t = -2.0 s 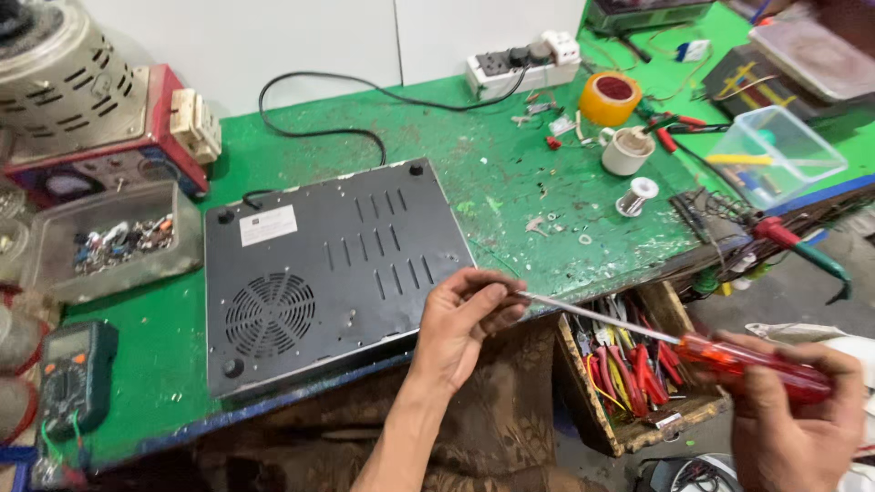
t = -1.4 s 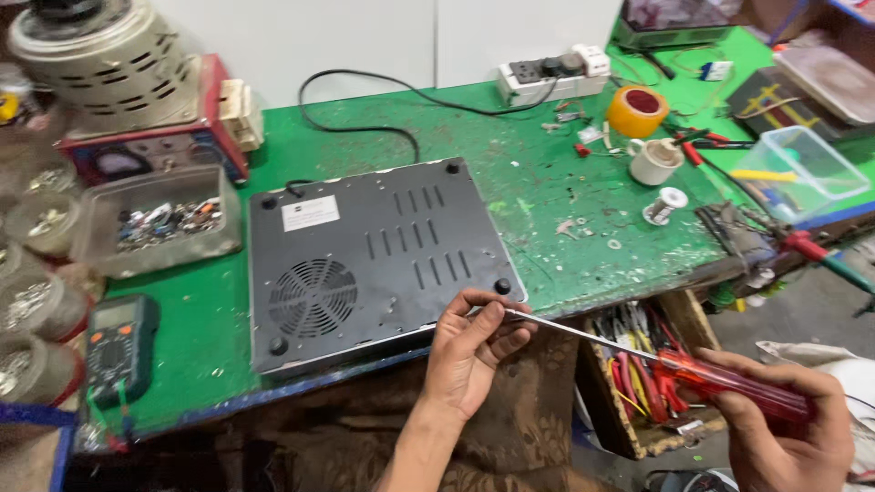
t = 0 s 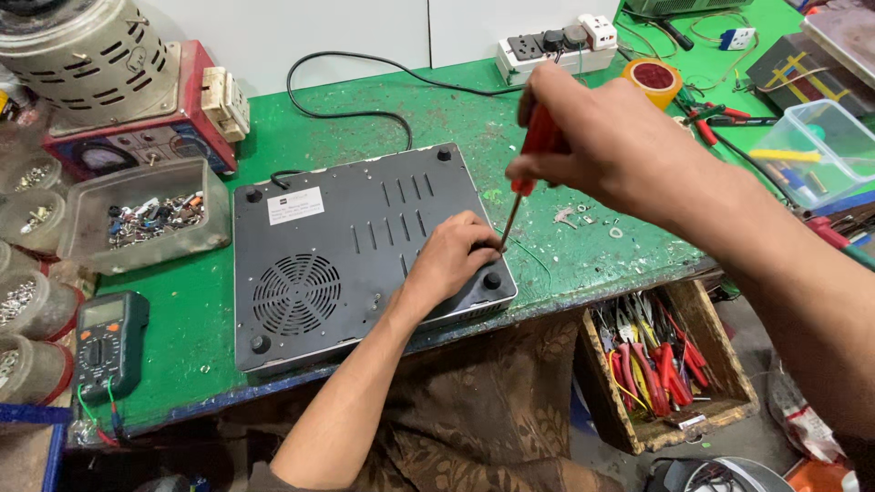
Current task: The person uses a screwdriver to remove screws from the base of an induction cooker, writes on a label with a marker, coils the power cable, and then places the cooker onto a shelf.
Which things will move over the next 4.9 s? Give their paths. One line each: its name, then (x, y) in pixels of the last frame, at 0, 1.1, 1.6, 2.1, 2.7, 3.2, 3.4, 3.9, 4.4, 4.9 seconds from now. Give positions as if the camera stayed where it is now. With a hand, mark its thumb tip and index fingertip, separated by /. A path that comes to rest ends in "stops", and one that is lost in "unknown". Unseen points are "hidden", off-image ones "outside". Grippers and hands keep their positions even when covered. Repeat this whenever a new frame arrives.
red-handled screwdriver: (524, 182) (536, 193) (536, 191) (530, 205) (525, 201) (531, 201) (529, 207) (527, 201) (536, 208) (559, 180)
small metal screw: (500, 250) hidden (504, 256) (501, 257) (497, 258) (488, 271) (487, 278) (486, 281) (490, 286) hidden
left hand: (499, 253)/(499, 252) (519, 240)/(533, 214) (505, 190)/(533, 194) (554, 142)/(555, 146) (510, 125)/(514, 121) (423, 178)/(408, 173) (393, 185)/(405, 185) (420, 242)/(428, 233) (429, 256)/(435, 247) (428, 234)/(426, 226)
right hand: (516, 178)/(537, 119) (513, 160)/(585, 119) (511, 177)/(578, 126) (540, 206)/(556, 166) (510, 189)/(541, 132) (516, 187)/(584, 141) (520, 200)/(574, 147) (528, 188)/(542, 146) (545, 195)/(543, 156) (612, 150)/(661, 119)

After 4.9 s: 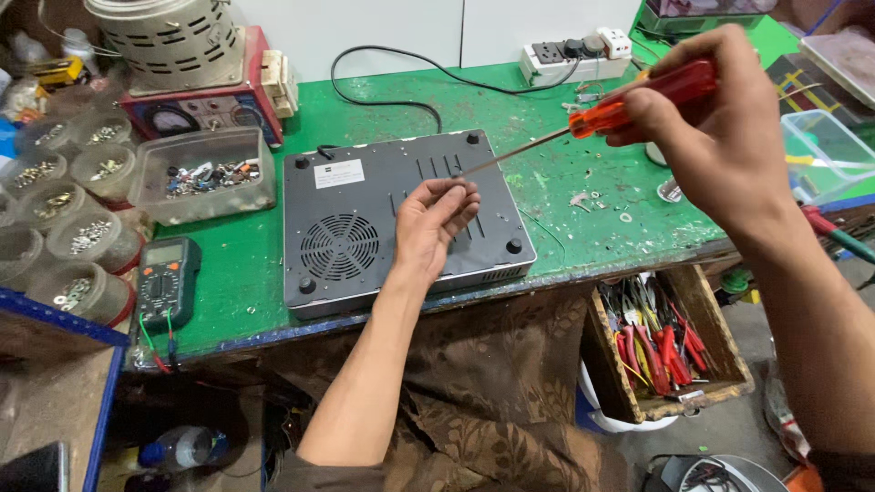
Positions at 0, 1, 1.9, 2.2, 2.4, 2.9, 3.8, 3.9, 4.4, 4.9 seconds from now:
red-handled screwdriver: (585, 123) (590, 111) (515, 63) (512, 67) (510, 60) (510, 67) (515, 65) (515, 69) (523, 69) (524, 73)
small metal screw: (458, 176) (432, 147) (492, 139) (489, 138) hidden hidden (499, 127) (498, 130) (489, 139) (490, 151)
left hand: (461, 192)/(459, 186) (425, 153)/(426, 146) (488, 150)/(487, 147) (486, 147)/(486, 145) (513, 109)/(507, 98) (508, 104)/(519, 85) (559, 149)/(560, 146) (553, 149)/(561, 149) (560, 164)/(581, 152) (413, 224)/(415, 219)
right hand: (628, 97)/(667, 71) (629, 109)/(669, 79) (506, 41)/(523, 15) (487, 41)/(535, 16) (514, 51)/(503, 9) (490, 43)/(539, 13) (518, 53)/(515, 19) (491, 49)/(542, 15) (512, 46)/(557, 28) (503, 46)/(563, 35)

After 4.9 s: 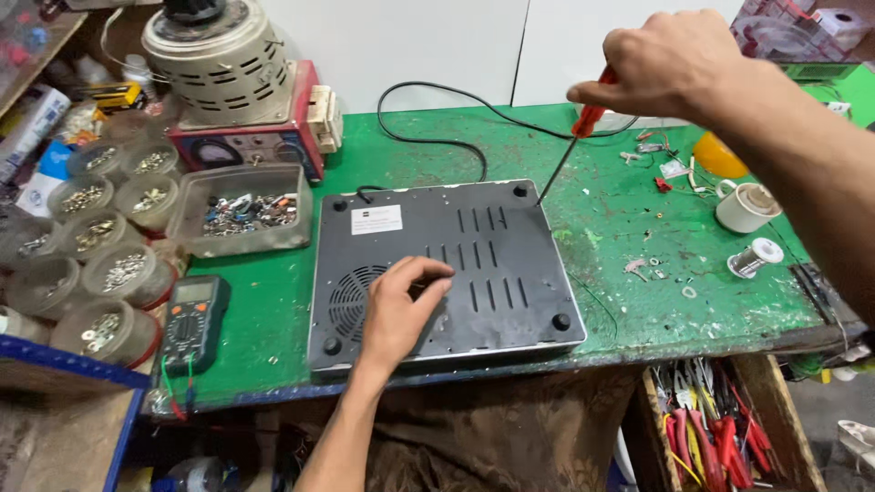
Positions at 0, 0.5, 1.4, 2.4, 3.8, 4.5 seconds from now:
red-handled screwdriver: (585, 124) (583, 125) (592, 146) (574, 117) (575, 126) (492, 249)
left hand: (447, 282)/(450, 276) (422, 296)/(432, 288) (411, 291)/(416, 287) (414, 293)/(419, 287) (411, 287)/(416, 276) (344, 296)/(346, 283)
right hand: (563, 95)/(634, 86) (578, 122)/(613, 84) (592, 139)/(616, 82) (579, 99)/(600, 62) (560, 97)/(605, 74) (533, 235)/(559, 208)

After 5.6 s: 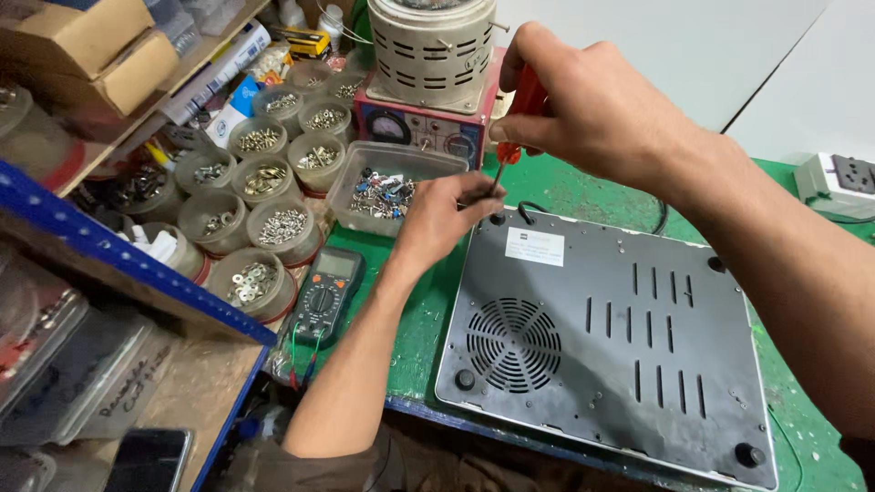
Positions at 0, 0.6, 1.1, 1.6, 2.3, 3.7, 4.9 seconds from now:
red-handled screwdriver: (510, 148) (487, 152) (496, 157) (503, 157) (514, 161) outside outside
small metal screw: (491, 195) hidden hidden hidden (482, 241) hidden hidden
left hand: (500, 203)/(502, 197) (485, 202)/(490, 162) (502, 205)/(512, 160) (501, 212)/(495, 188) (393, 349)/(404, 328) (855, 338)/outside (832, 424)/(832, 400)
right hand: (502, 133)/(524, 86) (500, 135)/(492, 104) (479, 140)/(499, 101) (471, 126)/(534, 88) (527, 148)/(516, 114) outside outside

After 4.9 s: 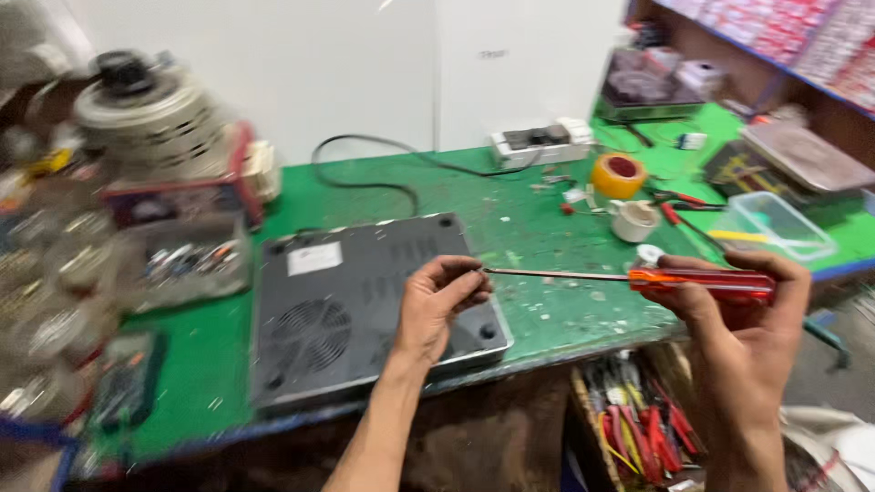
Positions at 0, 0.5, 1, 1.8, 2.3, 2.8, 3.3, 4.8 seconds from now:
red-handled screwdriver: (645, 280) (531, 292) (448, 301) (179, 322) (170, 327) (193, 324) (170, 328) (190, 321)
small metal screw: (483, 269) (370, 330) (292, 376) (208, 346) (203, 347) (212, 347) hidden hidden
left hand: (478, 278)/(478, 266) (366, 333)/(363, 326) (275, 388)/(271, 379) (241, 343)/(236, 327) (239, 344)/(232, 329) (236, 345)/(238, 331) (229, 354)/(239, 321) (268, 385)/(227, 331)

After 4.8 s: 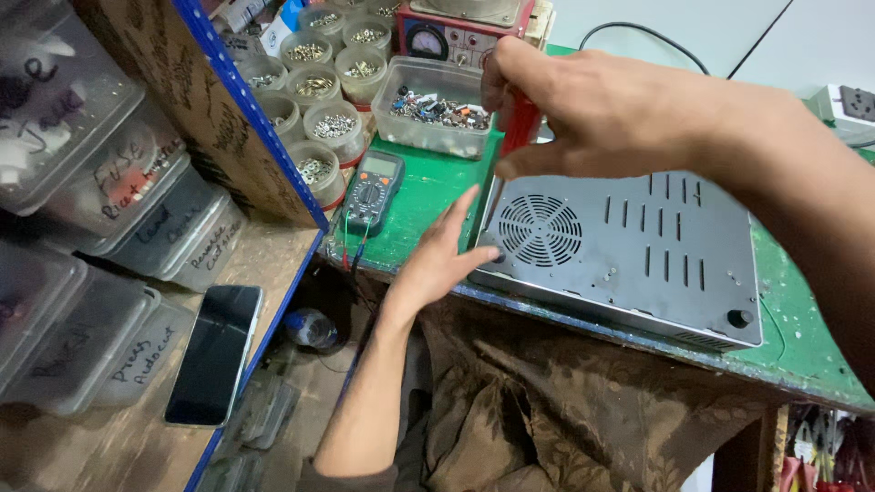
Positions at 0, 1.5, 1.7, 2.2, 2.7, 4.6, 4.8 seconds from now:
red-handled screwdriver: (510, 159) (537, 125) (714, 175) outside outside (768, 203) (743, 213)
small metal screw: hidden hidden hidden hidden hidden (697, 255) (668, 263)
left hand: (496, 250)/(476, 185) (486, 258)/(479, 204) (490, 258)/(485, 209) (832, 283)/(872, 250) (856, 301)/(854, 303) (705, 275)/(722, 242) (679, 272)/(687, 255)
right hand: (505, 160)/(518, 103) (525, 149)/(546, 92) (703, 170)/(764, 109) outside outside (790, 200)/(847, 128) (754, 206)/(777, 127)

